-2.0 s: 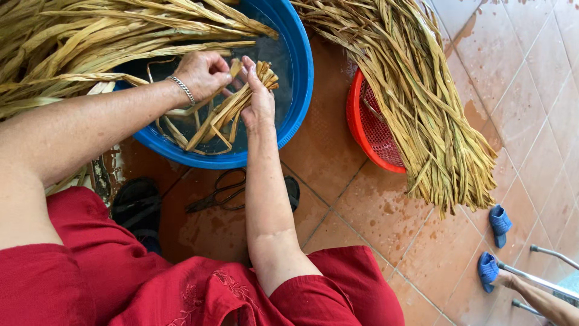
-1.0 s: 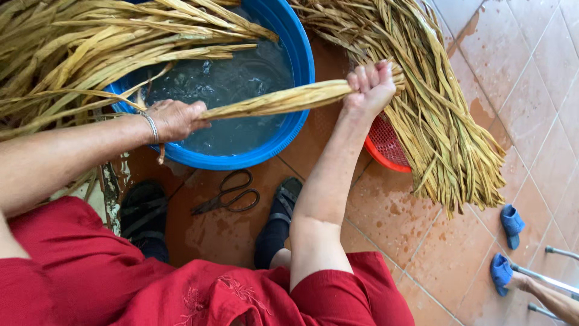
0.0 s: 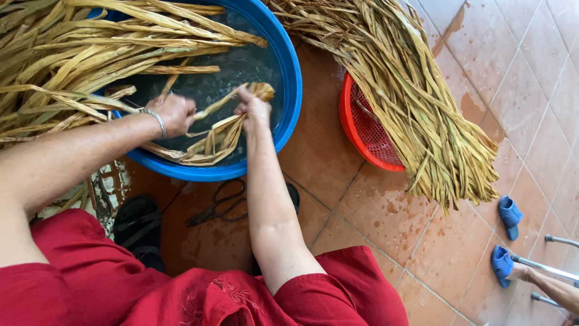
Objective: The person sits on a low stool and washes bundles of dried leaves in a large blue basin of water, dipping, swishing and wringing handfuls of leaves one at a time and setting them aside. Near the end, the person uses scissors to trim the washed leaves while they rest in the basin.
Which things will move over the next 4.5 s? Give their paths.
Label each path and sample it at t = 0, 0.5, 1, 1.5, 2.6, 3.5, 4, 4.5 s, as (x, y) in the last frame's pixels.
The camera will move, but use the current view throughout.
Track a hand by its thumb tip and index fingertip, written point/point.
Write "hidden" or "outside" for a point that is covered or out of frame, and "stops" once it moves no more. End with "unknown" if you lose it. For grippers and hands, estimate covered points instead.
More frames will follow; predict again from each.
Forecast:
bundle of long dried yellow leaves: (226, 134) (224, 123) (219, 125) (257, 102) (204, 133) (211, 127) (231, 116) (246, 125)
left hand: (195, 122)/(190, 118) (234, 82)/(232, 87) (238, 87)/(232, 97) (233, 113)/(227, 111) (185, 90)/(180, 84) (211, 84)/(208, 92) (209, 107)/(204, 110) (174, 138)/(166, 138)
right hand: (239, 83)/(243, 85) (236, 78)/(228, 72) (246, 73)/(238, 72) (320, 59)/(316, 61) (214, 84)/(214, 89) (225, 87)/(221, 78) (271, 70)/(266, 71) (328, 73)/(326, 74)

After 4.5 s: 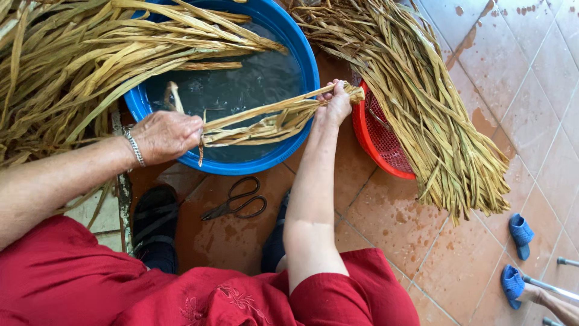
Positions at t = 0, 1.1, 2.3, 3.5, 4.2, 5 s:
bundle of long dried yellow leaves: (262, 127) (235, 134) (254, 117) (228, 139) (220, 127) (227, 131)
left hand: (196, 134)/(188, 134) (216, 91)/(210, 90) (251, 105)/(247, 109) (132, 155)/(108, 147) (209, 73)/(210, 77) (237, 94)/(237, 98)
right hand: (343, 82)/(340, 83) (252, 81)/(253, 94) (292, 67)/(288, 70) (295, 70)/(296, 72) (279, 82)/(271, 90) (249, 87)/(252, 88)

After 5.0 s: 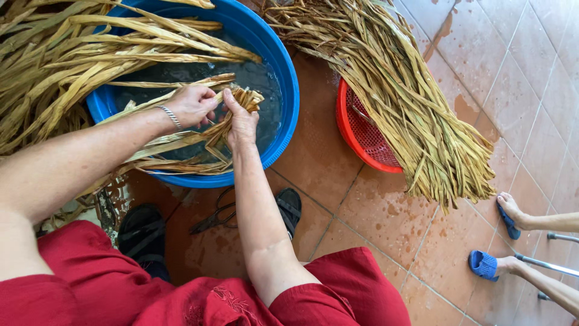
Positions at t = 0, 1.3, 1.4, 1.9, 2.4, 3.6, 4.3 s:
bundle of long dried yellow leaves: (210, 140) (224, 128) (225, 123) (223, 128) (178, 149) (206, 146) (195, 130)
left hand: (216, 102)/(216, 105) (220, 116)/(216, 121) (212, 120)/(208, 124) (122, 162)/(120, 163) (157, 110)/(147, 98) (222, 105)/(219, 115) (219, 86)/(213, 92)
right hand: (228, 94)/(231, 94) (261, 76)/(256, 79) (270, 72)/(265, 75) (322, 74)/(318, 77) (211, 103)/(216, 97) (242, 91)/(241, 89) (232, 76)/(234, 85)

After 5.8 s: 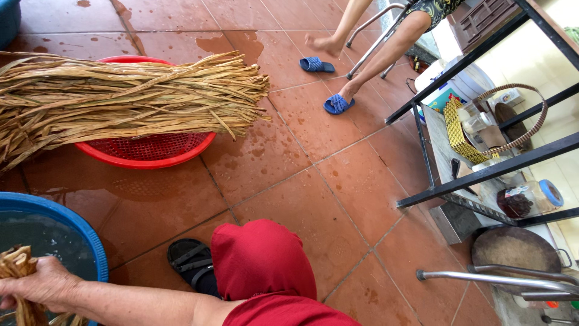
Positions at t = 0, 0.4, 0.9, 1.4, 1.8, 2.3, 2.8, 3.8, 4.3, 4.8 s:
bundle of long dried yellow leaves: (25, 303) (25, 311) (19, 303) (22, 300) (19, 299) (23, 279) (54, 255) outside (49, 320) (34, 324)
left hand: (37, 256)/(37, 264) (40, 257)/(40, 264) (38, 258)/(38, 264) (26, 261)/(26, 268) (29, 261)/(29, 267) (17, 295)/(12, 300) outside outside (11, 309)/(25, 305) outside/(1, 276)
right hand: outside outside outside outside outside outside (83, 121)/(87, 122) (18, 309)/(14, 301) (9, 251)/(2, 256) outside

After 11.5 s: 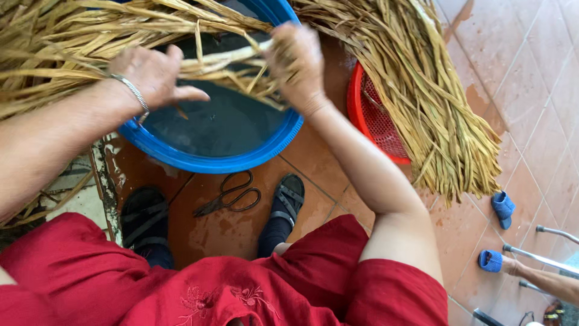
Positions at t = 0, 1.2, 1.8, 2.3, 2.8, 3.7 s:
bundle of long dried yellow leaves: (222, 71) (265, 59) (81, 19) (238, 67) (427, 91) (401, 75)
left hand: (200, 95)/(164, 70) (158, 95)/(158, 90) outside unknown
right hand: (281, 58)/(283, 44) outside/(414, 4) (430, 27)/(436, 34) (362, 69)/(350, 66) (524, 163)/(513, 160) (432, 127)/(479, 123)

